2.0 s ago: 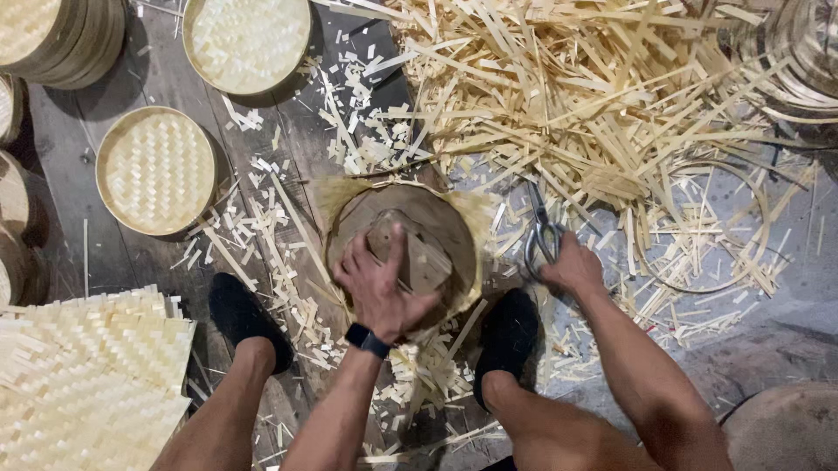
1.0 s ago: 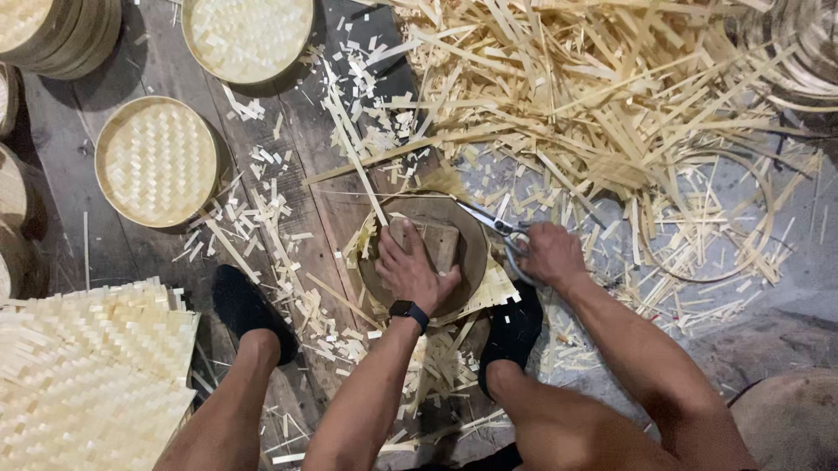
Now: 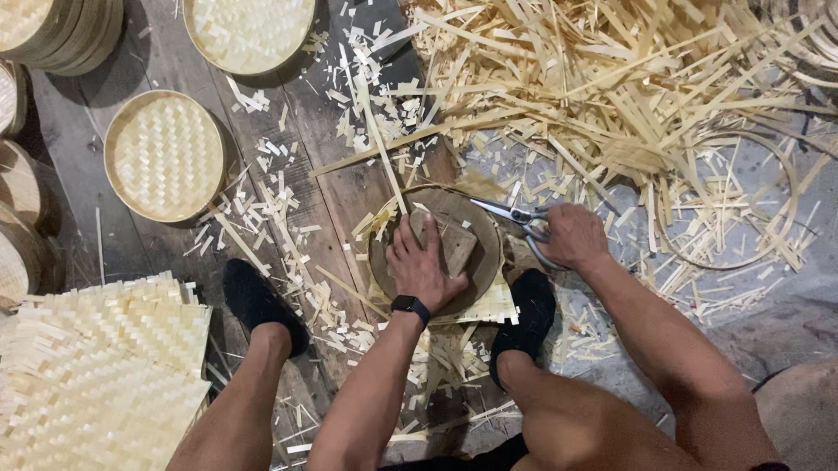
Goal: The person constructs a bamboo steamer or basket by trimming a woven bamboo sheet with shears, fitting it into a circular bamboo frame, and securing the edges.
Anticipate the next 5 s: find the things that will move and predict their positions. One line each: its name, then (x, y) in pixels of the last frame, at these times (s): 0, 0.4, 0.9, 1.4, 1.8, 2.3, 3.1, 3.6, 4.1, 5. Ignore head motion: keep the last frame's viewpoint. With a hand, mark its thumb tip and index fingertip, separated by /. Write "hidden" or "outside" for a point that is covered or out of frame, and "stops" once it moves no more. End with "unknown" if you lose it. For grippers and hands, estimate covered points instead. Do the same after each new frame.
metal shears: (522, 218) (517, 210) (510, 208) (514, 211) (512, 212) (515, 205) (481, 207) (484, 210) (494, 216) (472, 215)
round wooden mold: (435, 253) (433, 254) (431, 252) (426, 254) (426, 259) (420, 258) (428, 257) (423, 263) stops
round woven bamboo tray: (435, 256) (433, 258) (431, 255) (426, 257) (426, 260) (420, 259) (428, 259) (423, 264) stops
left hand: (463, 278)/(426, 214) (452, 290)/(436, 217) (465, 248)/(395, 217) (460, 278)/(428, 214) (448, 297)/(446, 226) (454, 254)/(387, 218) (461, 287)/(435, 222) (443, 307)/(454, 244) (465, 266)/(411, 220) (452, 304)/(442, 240)
right hand: (527, 233)/(554, 224) (532, 219)/(550, 204) (527, 221)/(550, 209) (520, 227)/(544, 208) (531, 218)/(540, 208) (524, 222)/(548, 209) (506, 222)/(517, 213) (513, 221)/(521, 221) (508, 216)/(520, 216) (498, 220)/(504, 219)

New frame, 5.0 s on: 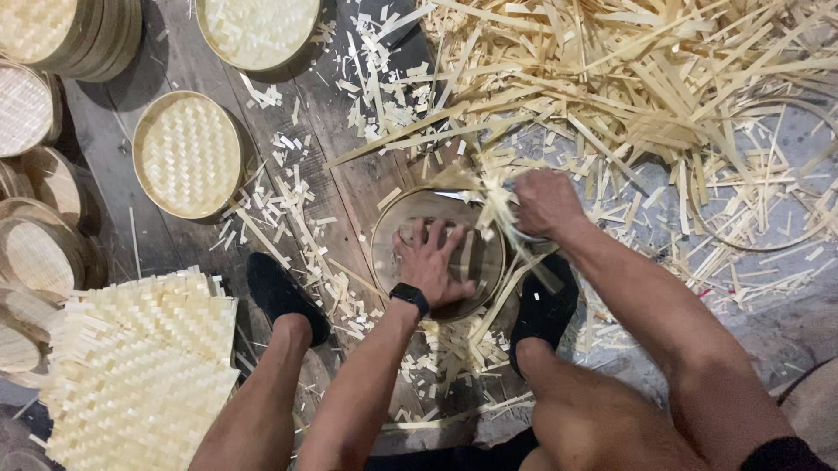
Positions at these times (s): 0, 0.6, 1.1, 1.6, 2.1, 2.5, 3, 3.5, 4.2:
metal shears: (492, 200) (504, 205) (520, 195) (597, 156) stops
round wooden mold: (439, 253) (436, 260) (439, 260) (440, 263) (447, 266) (438, 264) (437, 259) (441, 237) (469, 218)
round woven bamboo tray: (439, 254) (436, 261) (439, 261) (441, 262) (448, 266) (438, 264) (437, 260) (441, 237) (444, 201)
left hand: (472, 292)/(461, 227) (458, 303)/(471, 258) (463, 303)/(475, 263) (436, 198)/(427, 194) (452, 198)/(441, 196) (376, 253)/(370, 252) (370, 249)/(374, 247) (411, 288)/(414, 288) (431, 255)/(420, 228)
right hand: (521, 205)/(527, 203) (527, 223)/(548, 202) (535, 208)/(557, 207) (527, 234)/(536, 218) (498, 239)/(507, 239) (494, 253)/(503, 244) (499, 247)/(502, 239) (495, 258)/(496, 263) (480, 235)/(508, 200)

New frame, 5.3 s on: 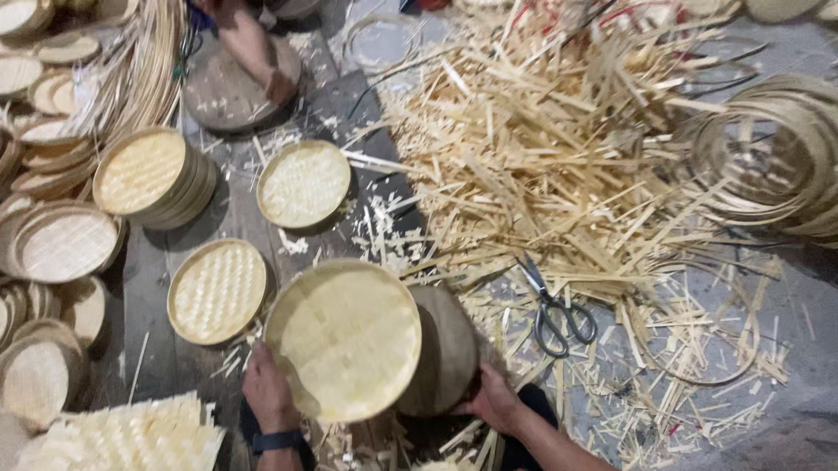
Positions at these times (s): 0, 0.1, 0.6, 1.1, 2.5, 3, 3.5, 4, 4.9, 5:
metal shears: (549, 305) (549, 305) (549, 305) (541, 303) (488, 315) (481, 308) (529, 294) (528, 310) stops
round wooden mold: (437, 351) (462, 339) stops
round woven bamboo tray: (343, 340) (365, 358) (415, 367) (412, 368) (420, 366) (419, 364) (404, 328) (396, 327) (185, 282) (184, 282)
left hand: (256, 346)/(275, 343) (286, 343)/(303, 355) (349, 372)/(352, 356) (343, 353)/(355, 347) (382, 312)/(385, 308) (384, 306)/(387, 302) (351, 298)/(351, 286) (400, 405)/(415, 380) (230, 329)/(227, 311) (230, 328)/(230, 311)
right hand: (484, 355)/(457, 365) (494, 361)/(470, 374) (485, 384)/(478, 395) (543, 339)/(553, 332) (501, 329)/(516, 303) (505, 317)/(513, 298) (515, 321)/(543, 306) (474, 394)/(476, 386) (495, 395)/(494, 388) (490, 394)/(491, 387)

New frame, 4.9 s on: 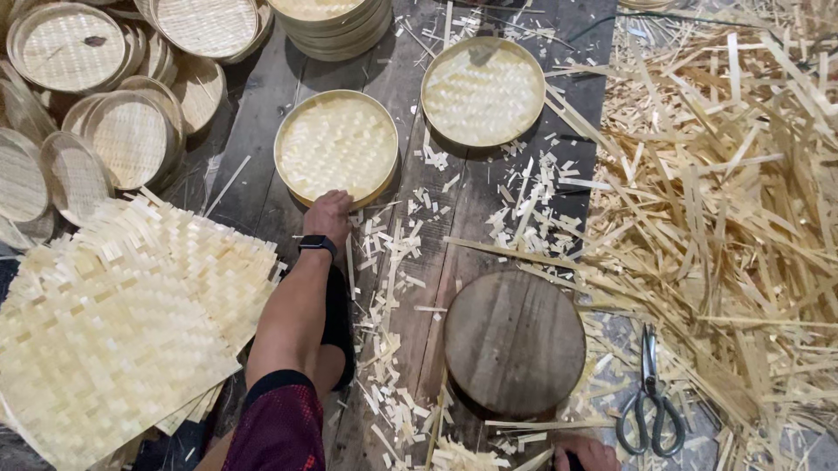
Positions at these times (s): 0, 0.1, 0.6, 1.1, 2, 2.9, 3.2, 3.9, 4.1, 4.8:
round woven bamboo tray: (337, 148) (335, 146) (357, 167) stops
square woven bamboo sheet: (107, 351) (107, 351) (107, 351) (143, 333) (163, 330) (501, 348) (503, 348) (509, 336) (512, 327) (523, 321)
left hand: (344, 216)/(351, 197) (344, 215)/(353, 198) (321, 230)/(325, 208) (258, 357)/(206, 320) (167, 422)/(147, 371) (447, 408)/(477, 389) (445, 339)/(419, 301) (448, 326)/(418, 299) (479, 360)/(475, 306) (495, 414)/(530, 364)
right hand: (557, 447)/(561, 440) (555, 443)/(560, 438) (565, 446)/(570, 439) (578, 448)/(584, 442) (576, 450)/(579, 437) (616, 407)/(583, 398) (566, 383)/(564, 378) (576, 378)/(581, 373) (576, 372)/(582, 369) (572, 367)/(585, 374)

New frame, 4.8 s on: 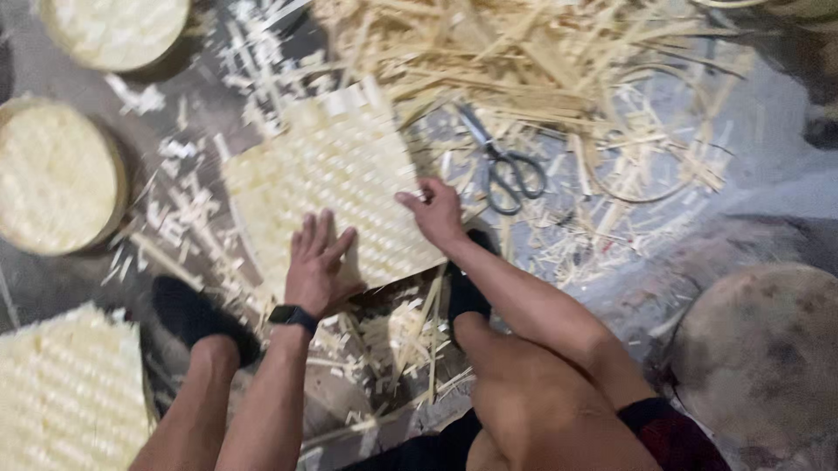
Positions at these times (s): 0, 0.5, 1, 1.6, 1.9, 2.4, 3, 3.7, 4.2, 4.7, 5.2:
square woven bamboo sheet: (334, 196) (329, 203) (356, 200) stops
thin bamboo hoop: (644, 139) (634, 149) (586, 216) (429, 435) (357, 347) (316, 316) (246, 275) (329, 218) (336, 214) stops
left hand: (363, 286)/(353, 229) (359, 290)/(352, 233) (371, 226)/(337, 181) (282, 284)/(320, 333) (179, 296)/(220, 321) (157, 305)/(177, 323) (121, 278)/(151, 306) (256, 239)/(259, 236) (279, 241)/(271, 236) stops
right hand: (397, 198)/(415, 192) (594, 200)/(602, 195) (775, 101)/(774, 89) (329, 330)/(343, 295) (374, 159)/(407, 202) (432, 172)/(396, 201) (420, 213)/(429, 264) (404, 172)/(408, 158) (405, 181)/(406, 171) stops

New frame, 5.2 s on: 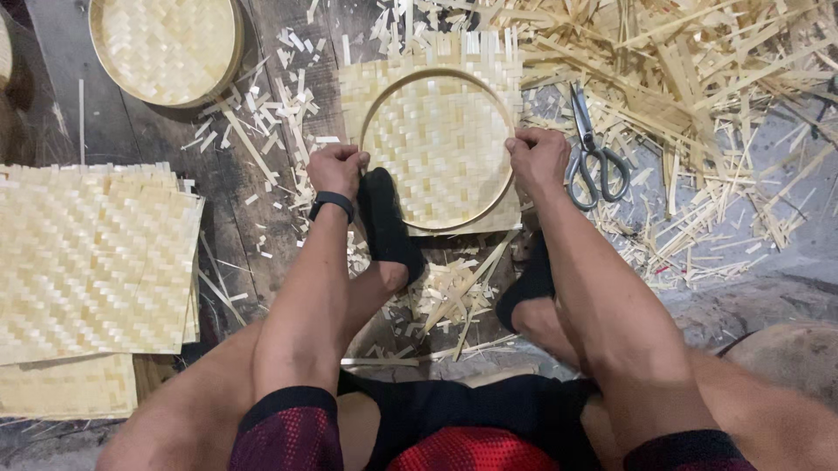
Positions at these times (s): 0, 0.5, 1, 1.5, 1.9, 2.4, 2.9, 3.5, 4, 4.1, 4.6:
square woven bamboo sheet: (432, 137) (432, 137) (447, 141) (451, 141) (441, 164) (441, 161) (441, 167) (434, 166) (430, 132) (430, 132) (414, 174)
thin bamboo hoop: (437, 149) (436, 149) (442, 151) (441, 152) (442, 156) (442, 158) (443, 163) (435, 166) (430, 132) (430, 132) (413, 175)
left hand: (363, 157)/(355, 152) (364, 155)/(355, 150) (424, 71)/(424, 64) (426, 69)/(423, 63) (435, 70)/(434, 71) (438, 66)/(424, 87) (438, 68)/(425, 84) (395, 85)/(395, 102) (311, 127)/(317, 141) (318, 128)/(321, 141) (336, 152)/(347, 158)
right hand: (511, 142)/(516, 134) (509, 139)/(516, 133) (407, 226)/(402, 172) (407, 217)/(396, 184) (449, 79)/(449, 65) (480, 88)/(498, 85) (490, 85)/(492, 106) (486, 95)/(492, 105) (660, 79)/(680, 78) (644, 113)/(654, 119) (477, 174)/(487, 166)

